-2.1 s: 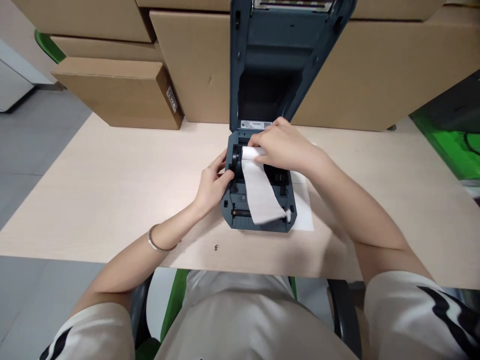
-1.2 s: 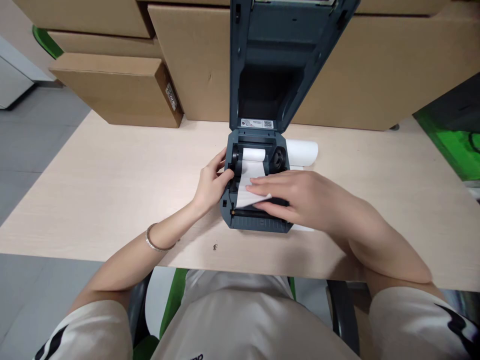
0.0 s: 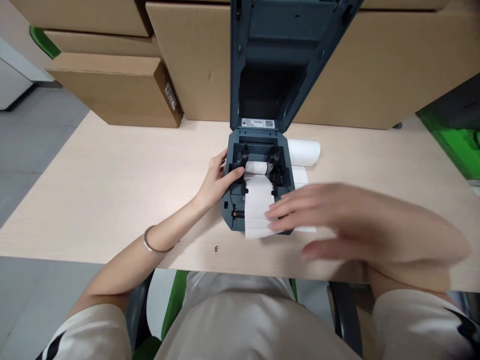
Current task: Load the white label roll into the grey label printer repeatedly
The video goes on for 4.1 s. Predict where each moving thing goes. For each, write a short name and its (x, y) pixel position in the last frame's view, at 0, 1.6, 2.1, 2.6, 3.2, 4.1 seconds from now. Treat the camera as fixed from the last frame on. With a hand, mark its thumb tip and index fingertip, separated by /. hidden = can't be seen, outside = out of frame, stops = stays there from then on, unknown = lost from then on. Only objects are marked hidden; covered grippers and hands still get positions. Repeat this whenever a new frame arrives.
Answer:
grey label printer with hinged lid: (258, 142) (265, 174) (261, 140) (259, 141) (259, 137) (258, 141)
small narrow white label roll: (257, 168) (257, 168) (257, 168) (257, 168) (262, 166) (327, 157)
left hand: (244, 168)/(237, 148) (222, 157)/(239, 141) (244, 168)/(233, 148) (243, 173)/(234, 146) (232, 171)/(237, 147) (231, 173)/(237, 146)
right hand: (277, 246)/(259, 225) (297, 192)/(274, 115) (297, 109)/(294, 105) (284, 124)/(290, 108) (254, 167)/(244, 169) (326, 157)/(322, 152)

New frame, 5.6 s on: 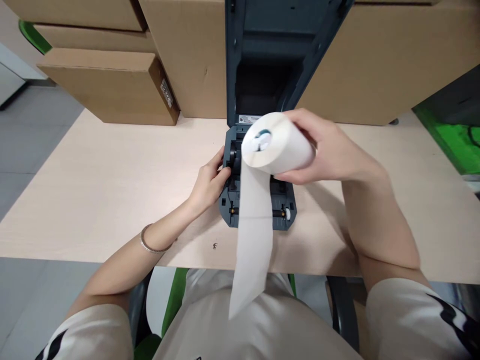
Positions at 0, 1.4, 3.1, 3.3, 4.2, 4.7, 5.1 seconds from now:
grey label printer with hinged lid: (240, 133) (256, 136) (261, 172) (260, 173) (262, 168) (257, 134) (257, 135)
large wide white label roll: (277, 144) (256, 159) (258, 229) stops
left hand: (229, 170)/(233, 142) (232, 168)/(231, 144) (235, 160)/(231, 133) (235, 162)/(234, 137) unknown
right hand: (284, 175)/(270, 126) (237, 251)/(236, 201) (282, 168)/(274, 104) (278, 169)/(268, 110) (290, 176)/(275, 106) (295, 97)/(283, 111) (284, 111)/(289, 105)

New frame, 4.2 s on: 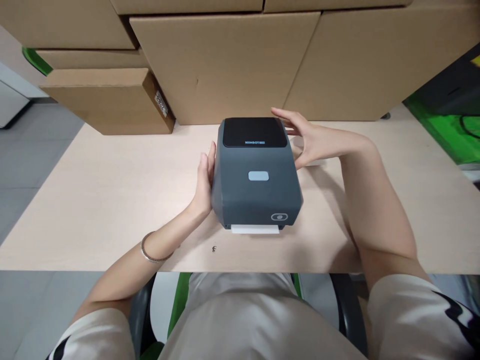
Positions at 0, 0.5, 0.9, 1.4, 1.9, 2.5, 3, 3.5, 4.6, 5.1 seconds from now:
grey label printer with hinged lid: (257, 170) (249, 137) (249, 138) (247, 137) (244, 141) (248, 143) stops
small narrow white label roll: (305, 155) (305, 155) (305, 155) (305, 155) (305, 155) (305, 155) (305, 155) (324, 137) (237, 168) (240, 168)
large wide white label roll: (255, 229) (255, 229) (255, 229) (246, 161) (289, 126) (291, 147) stops
right hand: (283, 176)/(265, 110) (281, 101)/(273, 114) (272, 115)/(277, 108) (245, 175)/(234, 152) (283, 157)/(287, 113) (281, 164)/(284, 142) (320, 152)/(328, 140) (327, 148)/(328, 147) (250, 168)/(249, 176) (266, 207)/(244, 207)

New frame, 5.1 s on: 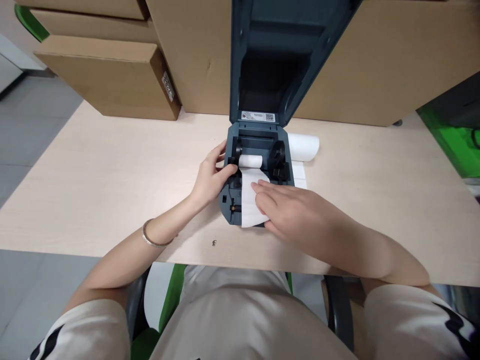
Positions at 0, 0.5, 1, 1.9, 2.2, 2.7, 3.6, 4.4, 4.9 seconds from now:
grey label printer with hinged lid: (257, 138) (258, 138) (258, 136) (273, 156) (264, 169) (273, 152) (258, 131) (258, 137) (258, 136)
small narrow white label roll: (251, 162) (256, 163) (255, 164) (255, 164) (255, 164) (255, 164) (255, 162) (302, 144) (327, 156)
left hand: (234, 168)/(234, 138) (240, 166)/(232, 141) (232, 148)/(245, 143) (216, 144)/(238, 138) (218, 145)/(239, 135) (234, 153)/(236, 145) (235, 169)/(229, 136) (232, 169)/(230, 138) (231, 169)/(230, 137)
right hand: (272, 205)/(249, 203) (269, 231)/(249, 219) (319, 91)/(319, 51) (324, 113)/(284, 93) (287, 194)/(267, 126) (307, 154)/(292, 100) (252, 159)/(243, 158) (284, 160)/(271, 135) (317, 163)/(317, 155)

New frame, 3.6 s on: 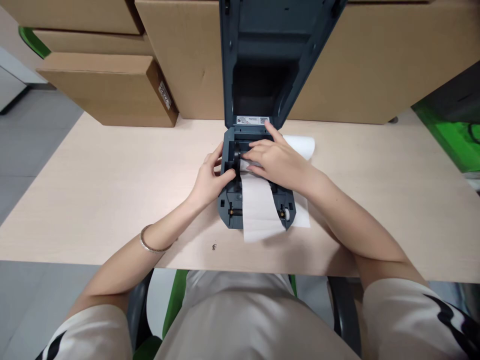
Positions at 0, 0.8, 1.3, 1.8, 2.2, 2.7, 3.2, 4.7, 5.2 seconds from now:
grey label printer with hinged lid: (253, 134) (254, 141) (254, 140) (254, 140) (254, 141) (253, 128) (254, 135) (255, 134) (262, 170)
small narrow white label roll: (251, 165) (293, 148) (323, 156) (333, 188) stops
large wide white label roll: (301, 148) (301, 148) (301, 148) (318, 150) (340, 152) (259, 150) (252, 161) (260, 233) (260, 233)
left hand: (233, 172)/(226, 140) (230, 173)/(227, 142) (229, 173)/(227, 141) (227, 173)/(230, 138) (228, 172)/(228, 139) (229, 171)/(226, 140) (229, 170)/(226, 140) (209, 147)/(226, 140) (205, 151)/(221, 134)
right hand: (249, 162)/(240, 161) (279, 162)/(266, 138) (314, 164)/(314, 155) unknown

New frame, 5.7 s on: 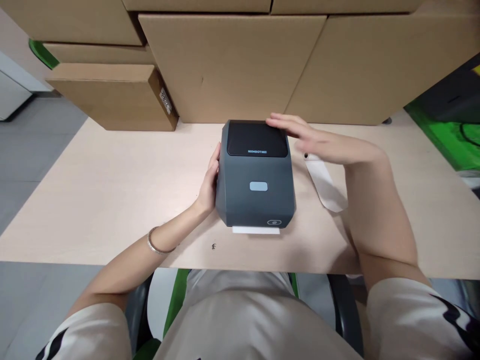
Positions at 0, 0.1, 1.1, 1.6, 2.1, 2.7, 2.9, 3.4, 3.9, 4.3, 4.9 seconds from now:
grey label printer with hinged lid: (257, 173) (257, 172) (257, 174) (256, 173) (261, 165) (252, 138) (252, 138) (251, 136) (243, 136) (251, 142) (250, 143)
large wide white label roll: (256, 230) (256, 230) (256, 230) (256, 230) (256, 230) (256, 230) (256, 230) (248, 160) (272, 142) (297, 143) (294, 146)
left hand: (217, 158)/(227, 140) (217, 157)/(226, 140) (219, 154)/(229, 140) (220, 151)/(236, 140) (208, 141)/(239, 139) (230, 173)/(228, 143) (228, 174)/(228, 143) stops
right hand: (284, 150)/(263, 118) (294, 146)/(271, 113) (286, 187)/(266, 112) (283, 185)/(264, 114) (289, 168)/(274, 107) (284, 104)/(283, 99) (266, 129)/(266, 120) (251, 175)/(240, 155) (278, 169)/(272, 131) (295, 159)/(291, 136) (312, 161)/(310, 153)

